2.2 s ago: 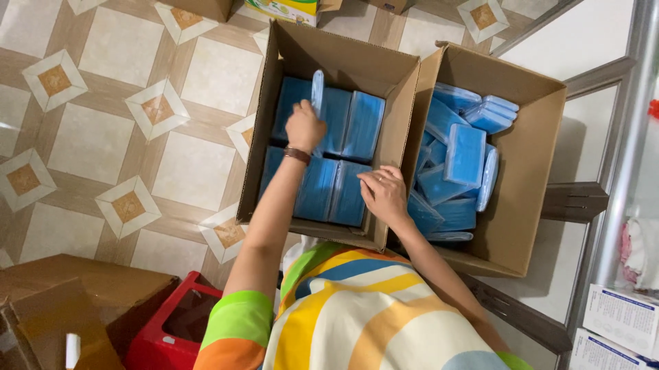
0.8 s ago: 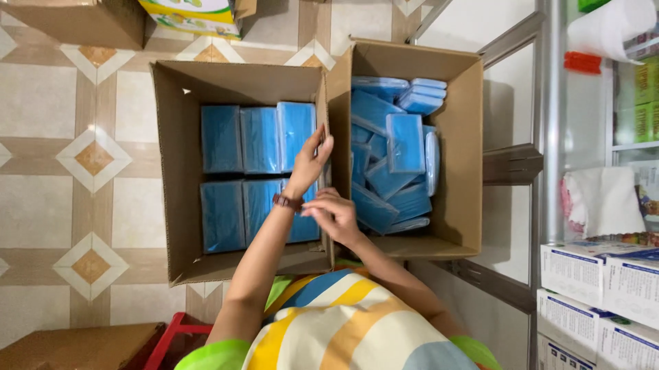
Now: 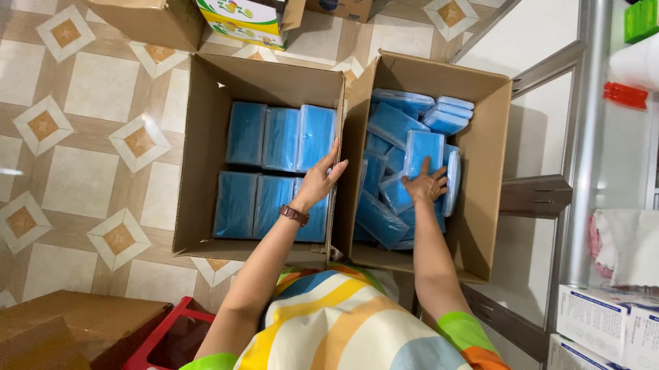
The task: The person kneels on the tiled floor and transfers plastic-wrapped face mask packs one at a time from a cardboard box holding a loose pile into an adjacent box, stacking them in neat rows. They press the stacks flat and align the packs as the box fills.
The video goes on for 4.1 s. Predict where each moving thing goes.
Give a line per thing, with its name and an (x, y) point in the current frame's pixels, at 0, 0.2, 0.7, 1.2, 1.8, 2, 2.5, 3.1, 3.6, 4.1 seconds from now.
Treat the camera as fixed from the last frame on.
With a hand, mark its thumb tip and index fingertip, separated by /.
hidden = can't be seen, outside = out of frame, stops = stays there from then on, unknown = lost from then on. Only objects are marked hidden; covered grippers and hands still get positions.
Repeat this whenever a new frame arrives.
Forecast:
blue wrapped mask pack: (424, 155) (422, 151) (385, 180) (304, 164) (265, 120) (275, 132) (284, 134) stops
left hand: (344, 165)/(335, 138) (344, 163)/(335, 136) (339, 173)/(335, 151) (312, 203)/(314, 169) (267, 142)/(262, 129) (271, 145)/(261, 132) (275, 148)/(267, 134) (340, 143)/(336, 127) (361, 167)/(353, 132) (343, 166)/(336, 134)
right hand: (401, 179)/(430, 156) (416, 169)/(436, 158) (421, 208)/(376, 176) (303, 213)/(325, 171) (318, 193)/(318, 181) (318, 191)/(317, 184) (314, 190)/(312, 184) (321, 195)/(319, 191) (380, 187)/(373, 183) (441, 183)/(472, 164)

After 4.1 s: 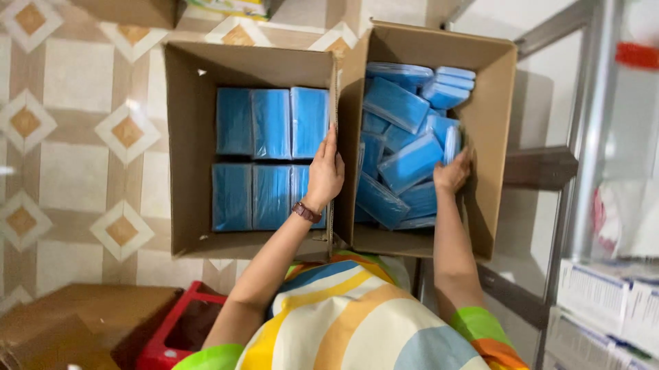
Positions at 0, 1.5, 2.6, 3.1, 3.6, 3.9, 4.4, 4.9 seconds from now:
blue wrapped mask pack: (451, 147) (236, 103) (234, 116) (227, 117) stops
blue wrapped mask pack: (411, 162) (411, 162) (411, 162) (411, 162) (404, 161) (422, 138) (320, 157) (285, 161)
left hand: (336, 156)/(327, 123) (225, 131)/(217, 125) (236, 139)/(223, 125) (335, 165)/(318, 135) (337, 178)/(321, 142) (343, 178)/(324, 141) (301, 171)/(300, 148) (276, 159)/(264, 151)
right hand: (439, 163)/(470, 143) (303, 178)/(299, 173) (300, 179)/(292, 174) (354, 158)/(348, 154) (404, 167)/(426, 173) (417, 150)/(429, 144) (330, 181)/(338, 159) (316, 189)/(313, 170)

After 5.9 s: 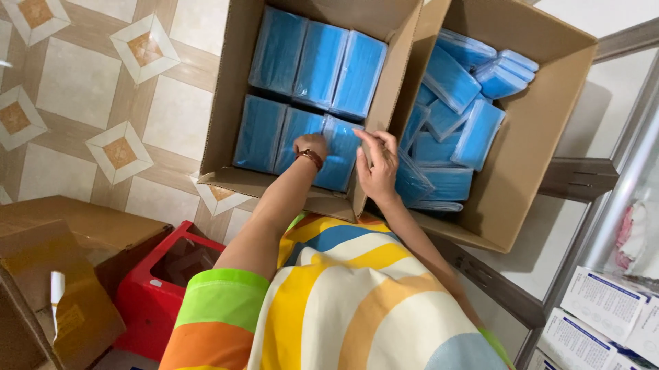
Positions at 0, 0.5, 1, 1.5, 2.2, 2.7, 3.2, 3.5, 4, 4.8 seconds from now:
blue wrapped mask pack: (412, 180) (412, 180) (400, 169) (469, 143) (356, 117) (295, 117) (301, 133) (302, 133) (295, 135) (295, 135)
left hand: (322, 146)/(317, 147) (370, 120)/(367, 110) (383, 135)/(379, 118) (386, 134)/(384, 114) (338, 122)/(341, 107) (282, 112)/(280, 103) (286, 131)/(281, 128) (289, 134)/(274, 131) (358, 141)/(355, 113) (372, 156)/(367, 116)
right hand: (361, 148)/(359, 131) (405, 149)/(414, 137) (402, 171)/(408, 168) (456, 153)/(454, 147) (390, 141)/(385, 134) (358, 157)/(357, 150) (353, 156)/(351, 150) (354, 157)/(353, 151) (415, 131)/(416, 124) (434, 132)/(439, 120)

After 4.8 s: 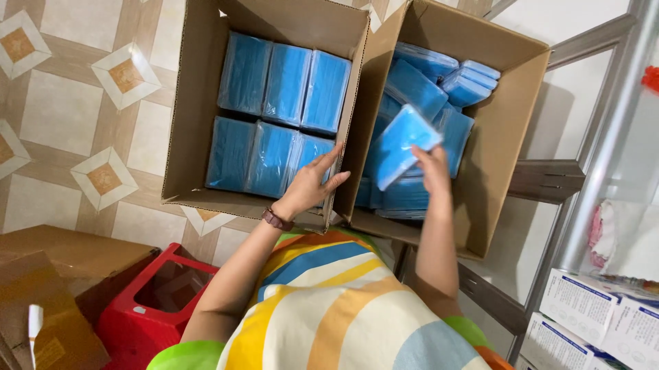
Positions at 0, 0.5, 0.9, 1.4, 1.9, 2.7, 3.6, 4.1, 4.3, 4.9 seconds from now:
blue wrapped mask pack: (405, 146) (357, 156) (246, 119) (248, 135) (250, 142) (233, 157) stops
blue wrapped mask pack: hidden hidden hidden hidden hidden hidden (424, 146) (351, 165) (289, 134) (311, 124)
left hand: (347, 177)/(340, 140) (340, 162)/(338, 138) (242, 117)/(226, 105) (240, 131)/(234, 123) (238, 138)/(231, 121) (334, 182)/(329, 150) (360, 192)/(355, 158) (331, 185)/(336, 158) (282, 161)/(285, 141) (301, 138)/(299, 124)
right hand: (412, 148)/(417, 136) (385, 154)/(392, 124) (318, 156)/(318, 140) (310, 159)/(310, 151) (306, 160)/(306, 155) (412, 138)/(413, 132) (432, 146)/(436, 143) (375, 155)/(375, 141) (339, 163)/(343, 147) (316, 185)/(314, 178)

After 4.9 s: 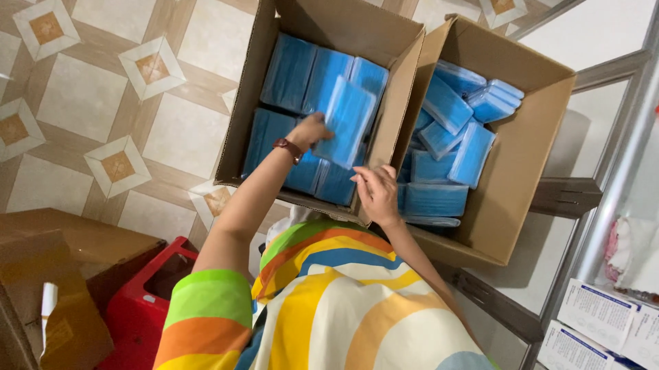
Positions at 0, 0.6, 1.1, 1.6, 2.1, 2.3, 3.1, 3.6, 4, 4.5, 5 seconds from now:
blue wrapped mask pack: (345, 121) (343, 168) stops
blue wrapped mask pack: (436, 199) (436, 199) (436, 199) (426, 203) (453, 166) (435, 170) (305, 153) (304, 155) (297, 160) stops
left hand: (334, 133)/(332, 121) (333, 187)/(320, 175) (381, 156)/(373, 129) (373, 178)/(368, 151) (398, 178)/(389, 144) (401, 184)/(395, 156) (293, 159)/(288, 155) (284, 152)/(279, 142) (286, 154)/(284, 153) (381, 177)/(381, 149) (381, 183)/(383, 154)
right hand: (356, 177)/(354, 170) (360, 172)/(358, 164) (432, 163)/(433, 159) (417, 197)/(412, 195) (458, 163)/(456, 158) (449, 166)/(445, 156) (359, 182)/(361, 169) (359, 186)/(361, 172) (358, 187)/(361, 173) (421, 162)/(422, 152) (466, 175)/(458, 179)

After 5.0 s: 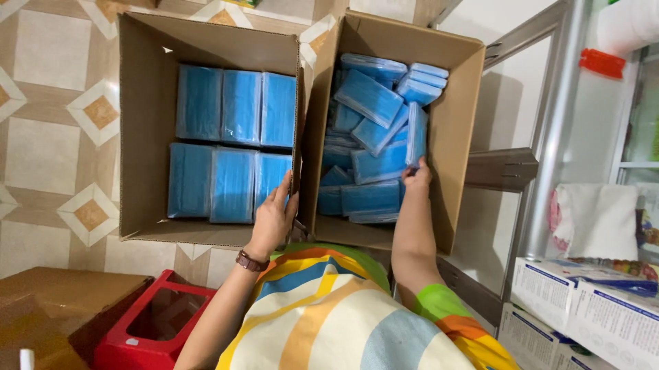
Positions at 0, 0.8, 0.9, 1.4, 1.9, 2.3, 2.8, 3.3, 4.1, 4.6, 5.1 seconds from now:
blue wrapped mask pack: (416, 135) (303, 125) (272, 128) (236, 117) (280, 116) (263, 115) stops
blue wrapped mask pack: (379, 132) (379, 132) (379, 132) (379, 132) (379, 132) (379, 132) (371, 131) (377, 134) (211, 104) (233, 117) (236, 111)
left hand: (295, 198)/(287, 169) (297, 179)/(286, 151) (269, 178)/(259, 154) (232, 139)/(216, 127) (269, 138)/(261, 123) (261, 121)/(246, 106) (284, 160)/(268, 131) (289, 160)/(273, 130) (203, 133)/(194, 117) (221, 131)/(211, 116) (227, 121)/(212, 107)
right hand: (423, 154)/(417, 160) (323, 181)/(326, 167) (306, 185)/(305, 170) (267, 207)/(262, 197) (268, 203)/(264, 192) (300, 173)/(293, 171) (371, 144)/(370, 145) (386, 146)/(382, 149) (285, 187)/(282, 172) (276, 202)/(272, 192) (279, 201)/(274, 194)

